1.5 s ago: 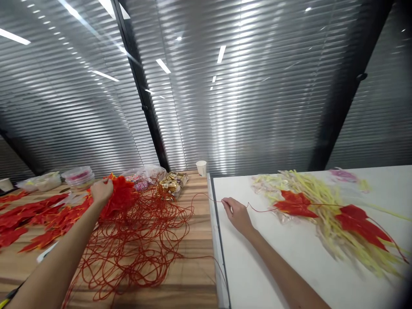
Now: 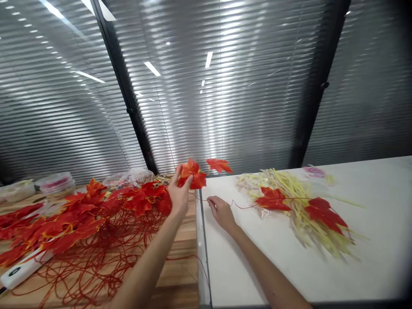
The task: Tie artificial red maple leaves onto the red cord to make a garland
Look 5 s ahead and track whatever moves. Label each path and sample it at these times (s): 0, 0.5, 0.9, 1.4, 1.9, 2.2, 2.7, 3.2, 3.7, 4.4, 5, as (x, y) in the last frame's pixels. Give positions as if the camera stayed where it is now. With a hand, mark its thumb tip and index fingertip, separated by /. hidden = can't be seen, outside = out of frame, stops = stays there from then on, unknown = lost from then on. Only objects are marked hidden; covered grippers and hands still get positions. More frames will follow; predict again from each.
red maple leaf sprig: (194, 174) (199, 198) (201, 197) (206, 208) (210, 209) (209, 207) (210, 205) (207, 215) stops
left hand: (191, 178)/(183, 168) (200, 201)/(199, 195) (196, 198)/(195, 191) (201, 203)/(200, 207) (202, 204)/(205, 200) (202, 204)/(204, 200) (207, 204)/(209, 200) (207, 203)/(209, 202) (203, 202)/(205, 200) stops
right hand: (210, 202)/(206, 202) (211, 204)/(205, 202) (212, 202)/(208, 200) (213, 206)/(206, 204) (214, 211)/(204, 206) (216, 214)/(204, 208) (213, 212)/(204, 209) (211, 212)/(202, 213) (212, 203)/(207, 204) (211, 205)/(205, 206) (215, 207)/(206, 206)

